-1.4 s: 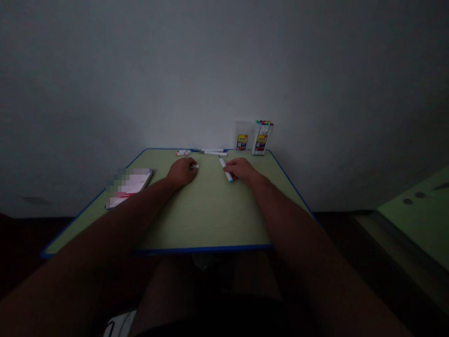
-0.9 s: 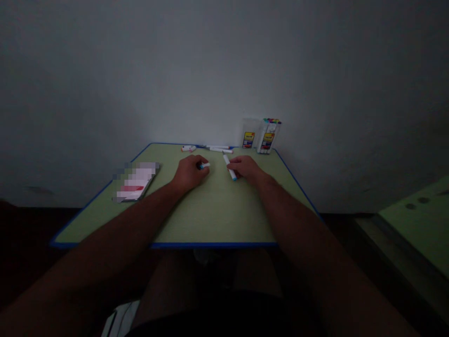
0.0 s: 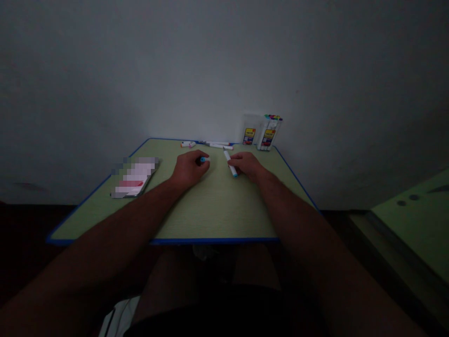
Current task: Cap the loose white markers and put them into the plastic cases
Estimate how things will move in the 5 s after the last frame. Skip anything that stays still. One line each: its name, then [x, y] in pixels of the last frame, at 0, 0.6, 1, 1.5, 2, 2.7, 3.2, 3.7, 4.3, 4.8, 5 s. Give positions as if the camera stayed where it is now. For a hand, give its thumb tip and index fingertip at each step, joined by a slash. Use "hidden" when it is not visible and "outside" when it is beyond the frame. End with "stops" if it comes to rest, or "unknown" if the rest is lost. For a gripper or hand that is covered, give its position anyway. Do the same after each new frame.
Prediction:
white marker with turquoise end: [230, 163] [229, 162] [230, 162] [228, 162] [226, 165] [224, 169] [224, 169] [223, 166] [222, 164] [218, 163] [218, 161]
white cap with turquoise tip: [205, 159] [204, 160] [199, 155] [195, 155] [197, 158] [203, 162] [204, 163] [203, 163] [208, 162] [201, 161] [198, 158]
left hand: [207, 162]/[208, 157] [206, 162]/[208, 156] [202, 158]/[203, 153] [200, 158]/[199, 153] [201, 162]/[202, 156] [207, 167]/[208, 163] [208, 167]/[209, 164] [209, 166]/[208, 164] [212, 168]/[212, 162] [208, 164]/[207, 162] [205, 161]/[203, 159]
right hand: [228, 163]/[228, 162] [227, 161]/[228, 160] [228, 161]/[228, 161] [228, 164]/[228, 165] [228, 167]/[227, 169] [225, 170]/[224, 172] [225, 169]/[223, 170] [225, 165]/[227, 166] [227, 163]/[225, 164] [223, 163]/[224, 163] [221, 166]/[223, 161]

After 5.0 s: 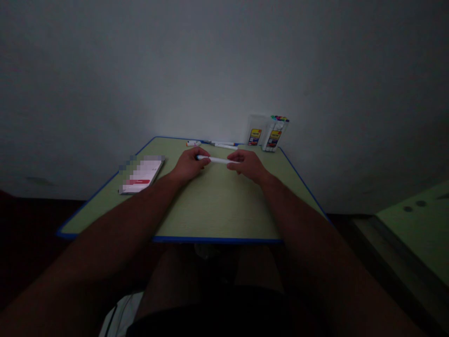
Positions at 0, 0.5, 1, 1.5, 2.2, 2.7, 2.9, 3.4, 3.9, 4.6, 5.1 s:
left hand: [210, 160]/[208, 159] [206, 159]/[206, 157] [206, 160]/[206, 158] [206, 159]/[206, 156] [215, 160]/[213, 157] [206, 159]/[207, 158] [206, 160]/[207, 158] [209, 162]/[210, 157] [210, 162]/[208, 159] [214, 162]/[212, 156] [218, 165]/[215, 156]
right hand: [226, 166]/[228, 161] [227, 163]/[229, 157] [226, 163]/[229, 157] [230, 162]/[231, 158] [236, 166]/[231, 162] [229, 158]/[228, 155] [228, 159]/[227, 154] [235, 159]/[233, 155] [235, 162]/[232, 159] [236, 160]/[233, 157] [235, 162]/[237, 159]

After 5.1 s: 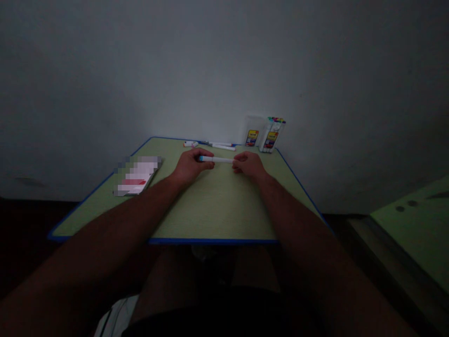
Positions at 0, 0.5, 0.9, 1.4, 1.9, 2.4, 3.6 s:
white marker with turquoise end: [224, 160] [215, 158] [203, 156] [205, 161] [213, 164] [216, 159] [241, 150]
white cap with turquoise tip: [205, 158] [196, 152] [203, 154] [213, 160] [228, 162] [234, 157] [257, 144]
right hand: [232, 162]/[235, 160] [229, 164]/[229, 161] [228, 164]/[229, 162] [226, 164]/[227, 162] [222, 169]/[223, 162] [230, 160]/[232, 157] [262, 142]/[265, 141]

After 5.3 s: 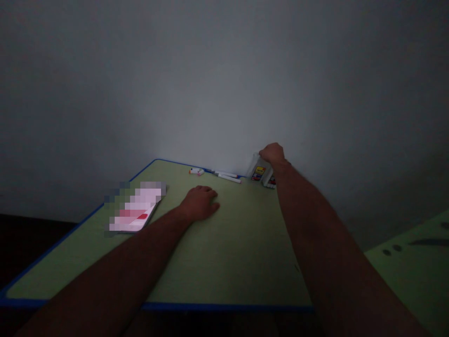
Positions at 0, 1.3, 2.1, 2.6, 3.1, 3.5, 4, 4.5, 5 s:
white marker with pink end: [229, 178] [229, 178] [228, 178] [228, 183] [237, 193] [243, 191] stops
left hand: [218, 204]/[217, 196] [218, 204]/[217, 197] [217, 202]/[214, 195] [217, 202]/[214, 195] [217, 201]/[214, 193] [216, 200]/[212, 192] [212, 186]/[205, 176] stops
right hand: [262, 153]/[265, 153] [261, 149]/[260, 148] [235, 182]/[232, 178] [233, 186]/[230, 183] [239, 197]/[235, 197] [241, 196]/[240, 198] stops

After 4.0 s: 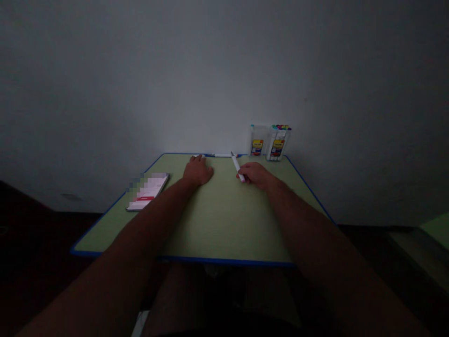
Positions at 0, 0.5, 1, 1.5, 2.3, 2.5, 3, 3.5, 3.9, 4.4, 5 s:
white cap with pink tip: hidden hidden hidden [202, 162] [207, 175] [208, 172] [210, 171] [211, 171] [208, 169] [209, 169] [203, 166]
left hand: [212, 168]/[206, 160] [213, 167]/[208, 161] [211, 166]/[206, 160] [206, 167]/[205, 163] [210, 179]/[209, 176] [211, 177]/[211, 173] [213, 175]/[213, 171] [213, 175]/[214, 170] [209, 172]/[212, 167] [211, 172]/[212, 165] [206, 169]/[207, 163]
right hand: [239, 173]/[238, 176] [239, 173]/[238, 175] [239, 173]/[238, 175] [239, 173]/[238, 175] [235, 173]/[235, 171] [234, 173]/[234, 171] [231, 171]/[234, 171] [230, 171]/[234, 172] [232, 170]/[237, 172] [229, 170]/[236, 174] [232, 172]/[235, 175]

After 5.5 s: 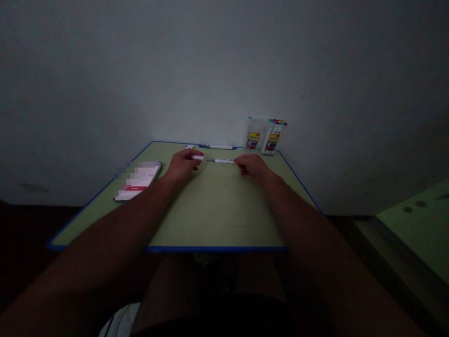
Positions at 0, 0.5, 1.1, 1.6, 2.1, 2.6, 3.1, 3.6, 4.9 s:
white marker with pink end: [228, 161] [226, 162] [224, 163] [224, 164] [220, 163] [222, 161] [224, 161] [224, 162] [216, 160]
white cap with pink tip: [198, 157] [203, 160] [206, 161] [208, 163] [202, 161] [201, 162] [202, 161] [203, 162] [201, 158]
left hand: [203, 162]/[203, 155] [206, 166]/[206, 158] [208, 167]/[210, 160] [214, 169]/[213, 161] [207, 164]/[207, 161] [205, 164]/[206, 162] [206, 165]/[205, 160] [209, 165]/[205, 163] [212, 161]/[212, 157]
right hand: [234, 161]/[239, 165] [232, 162]/[236, 166] [230, 164]/[235, 168] [230, 166]/[231, 166] [228, 164]/[231, 165] [224, 166]/[225, 159] [231, 163]/[228, 160] stops

